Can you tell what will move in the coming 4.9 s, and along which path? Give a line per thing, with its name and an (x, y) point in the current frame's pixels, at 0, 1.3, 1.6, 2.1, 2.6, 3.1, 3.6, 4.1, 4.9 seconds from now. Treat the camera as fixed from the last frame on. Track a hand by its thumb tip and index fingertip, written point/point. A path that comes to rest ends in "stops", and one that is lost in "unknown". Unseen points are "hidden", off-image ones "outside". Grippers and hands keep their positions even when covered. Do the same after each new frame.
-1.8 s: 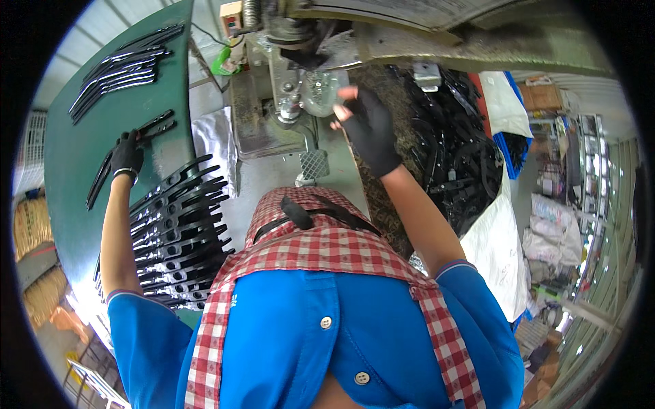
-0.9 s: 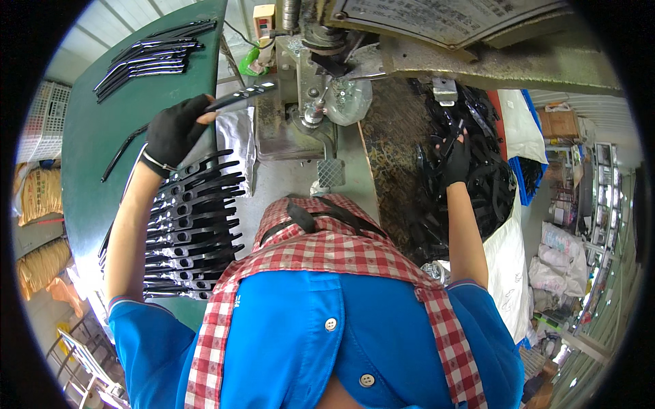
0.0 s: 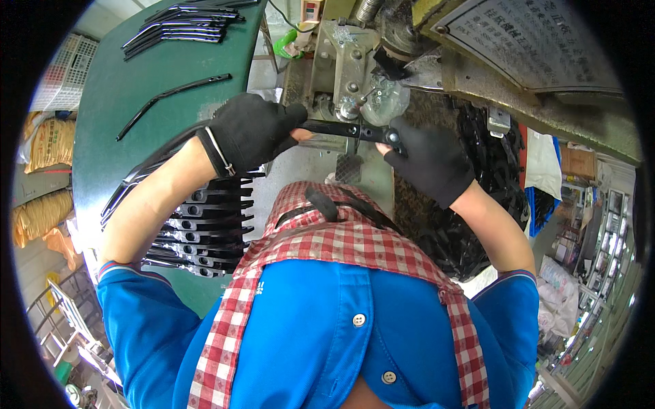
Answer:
bent black metal tube: (244, 121) (249, 75) (246, 81) (240, 87) (145, 158) (148, 169) hidden hidden hidden
black metal lever bracket: (399, 139) (401, 105) (406, 104) (404, 80) (261, 139) (240, 133) hidden hidden hidden
bunch of black tubes with riveted brackets: (184, 213) (184, 213) (184, 213) (184, 213) (184, 213) (184, 213) (174, 208) (175, 192) (174, 216)
left hand: (301, 138)/(288, 124) (309, 91)/(311, 70) (307, 94)/(301, 77) (315, 86)/(330, 67) (173, 153)/(177, 148) (177, 154)/(177, 146) (163, 193)/(150, 184) (179, 246)/(183, 241) (168, 260)/(163, 239)
right hand: (382, 152)/(394, 139) (396, 122)/(411, 108) (383, 121)/(385, 117) (378, 96)/(382, 90) (391, 79)/(389, 73) (386, 83)/(391, 76) (194, 133)/(193, 124) (200, 102)/(201, 107) (166, 159)/(174, 169)

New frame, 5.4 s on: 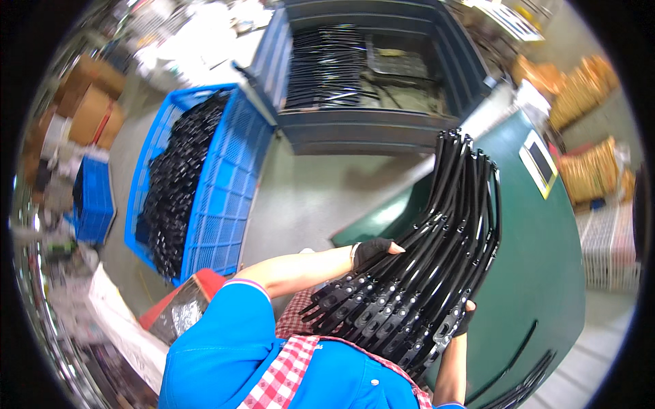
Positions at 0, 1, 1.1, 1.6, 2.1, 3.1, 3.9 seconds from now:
bunch of black tubes with riveted brackets: (425, 261) (178, 124) (180, 124) (190, 113) (202, 118) (197, 110) (195, 113)
left hand: (400, 249)/(413, 262) (143, 134)/(158, 124) (146, 133)/(159, 124) (160, 119)/(171, 113) (195, 119)/(194, 120) (191, 86)/(192, 85) (179, 131)/(184, 131)
right hand: (468, 303)/(450, 282) (196, 93)/(195, 101) (198, 92)/(197, 101) (203, 82)/(203, 89) (207, 97)/(211, 94) (216, 82)/(216, 82) (205, 87)/(208, 81)

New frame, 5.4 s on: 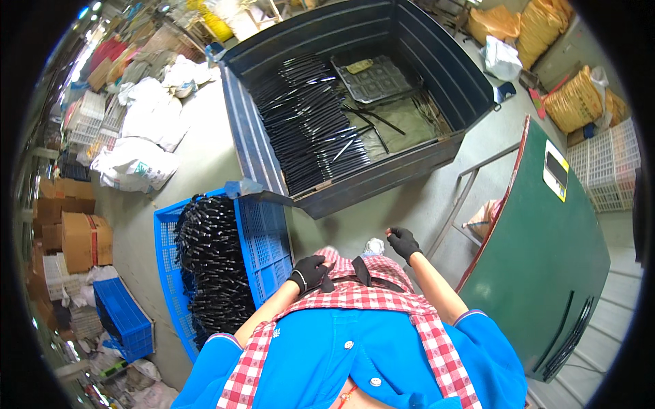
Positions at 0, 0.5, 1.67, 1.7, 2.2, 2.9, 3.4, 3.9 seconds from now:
bent black metal tube: (375, 116) (375, 116) (375, 116) (378, 115) (367, 113) (383, 109) (378, 102) (374, 115)
bent black metal tube: (368, 123) (368, 123) (368, 123) (371, 123) (364, 118) (379, 123) (377, 127) (311, 149)
left hand: (329, 265)/(326, 263) (339, 212)/(339, 211) (302, 163)/(303, 156) (304, 159)/(306, 151) (353, 140)/(352, 134) (350, 147)/(353, 135) (359, 147)/(352, 150) (311, 149)/(321, 152)
right hand: (388, 236)/(388, 232) (396, 217)/(394, 216) (380, 141)/(385, 135) (380, 140)/(385, 134) (373, 140)/(377, 136) (406, 156)/(409, 152) (408, 140)/(411, 138) (405, 151)/(405, 150)

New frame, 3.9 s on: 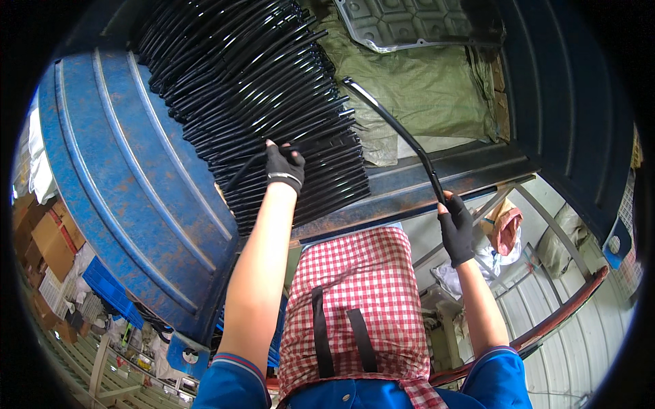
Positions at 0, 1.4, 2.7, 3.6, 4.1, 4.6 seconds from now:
bundle of bent black tubes: hidden (307, 161) (307, 169) (312, 165) (315, 164) (374, 227)
left hand: (263, 141)/(282, 145) (304, 132)/(275, 97) (305, 155)/(296, 136) (289, 184)/(296, 149) (299, 184)/(300, 149) (352, 295)/(359, 200)
right hand: (440, 206)/(441, 193) (323, 194)/(335, 198) (314, 174)/(322, 167) (298, 194)/(317, 172) (300, 194)/(321, 168) (351, 284)/(363, 232)

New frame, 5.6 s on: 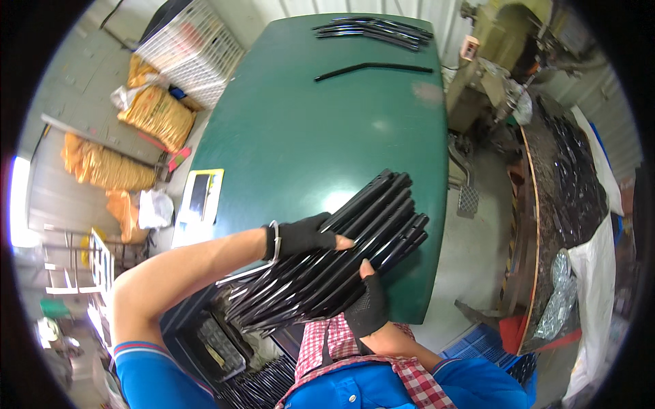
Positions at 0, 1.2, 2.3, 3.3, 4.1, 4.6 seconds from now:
bundle of bent black tubes: (333, 256) (362, 105) (359, 112) (346, 86) (352, 96) (352, 96)
left hand: (358, 246)/(342, 228) (345, 83)/(347, 69) (283, 191)/(275, 162) (352, 120)/(357, 101) (315, 239)/(297, 219) (317, 355)/(298, 345)
right hand: (366, 262)/(343, 251) (385, 118)/(376, 119) (398, 144)/(395, 159) (404, 107)/(397, 122) (388, 147)/(389, 149) (279, 307)/(282, 307)

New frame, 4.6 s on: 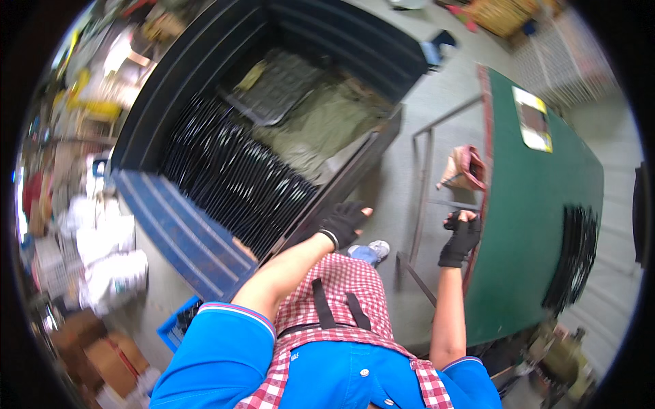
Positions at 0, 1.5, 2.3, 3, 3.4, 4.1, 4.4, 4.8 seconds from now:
bundle of bent black tubes: hidden (237, 174) (236, 177) (239, 181) (249, 182) (258, 185) (253, 175) (260, 182)
left hand: (359, 234)/(370, 211) (225, 158)/(206, 151) (228, 169)/(212, 165) (240, 179)/(226, 165) (247, 188)/(236, 172) (256, 193)/(251, 178) (252, 194)/(243, 175) (256, 216)/(245, 179)
right hand: (462, 213)/(461, 215) (255, 186)/(272, 185) (246, 181)/(264, 181) (253, 181)/(254, 182) (252, 189)/(254, 188) (263, 188)/(265, 186) (260, 188)/(264, 183) (268, 206)/(266, 199)

